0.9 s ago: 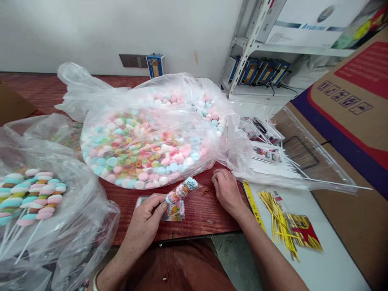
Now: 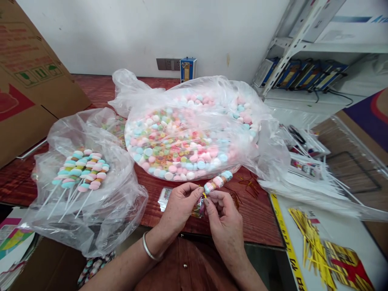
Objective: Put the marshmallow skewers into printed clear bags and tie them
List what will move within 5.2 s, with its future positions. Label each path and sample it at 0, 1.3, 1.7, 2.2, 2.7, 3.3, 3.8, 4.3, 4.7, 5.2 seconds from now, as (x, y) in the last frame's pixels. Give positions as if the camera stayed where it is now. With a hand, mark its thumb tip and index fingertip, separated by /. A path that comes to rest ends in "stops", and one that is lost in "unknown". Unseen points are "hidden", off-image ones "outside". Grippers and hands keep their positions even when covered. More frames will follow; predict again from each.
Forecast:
marshmallow skewer in printed clear bag: (216, 183) (217, 185) (217, 183) (218, 183) (211, 238) (229, 203) (161, 249) hidden hidden hidden
gold twist tie: (205, 196) (204, 195) (205, 199) (207, 201) (225, 209) (230, 219) hidden hidden hidden hidden
empty printed clear bag: (176, 200) (176, 200) (176, 200) (176, 200) (176, 200) (176, 200) (176, 200) (179, 198) (188, 198) (191, 194)
left hand: (205, 188)/(204, 195) (202, 194)/(206, 191) (207, 196)/(209, 196) (206, 201)/(215, 195) (206, 221)/(227, 227) (212, 214)/(230, 220) (175, 240)/(179, 232) (112, 259)/(117, 253) (186, 198)/(192, 192) (186, 190)/(181, 194)
right hand: (209, 200)/(207, 199) (208, 196)/(205, 203) (209, 197)/(207, 196) (209, 201)/(210, 209) (229, 216)/(227, 220) (231, 221)/(233, 233) (195, 216)/(191, 217) (197, 194)/(193, 193) (202, 197)/(195, 194) (196, 197)/(198, 205)

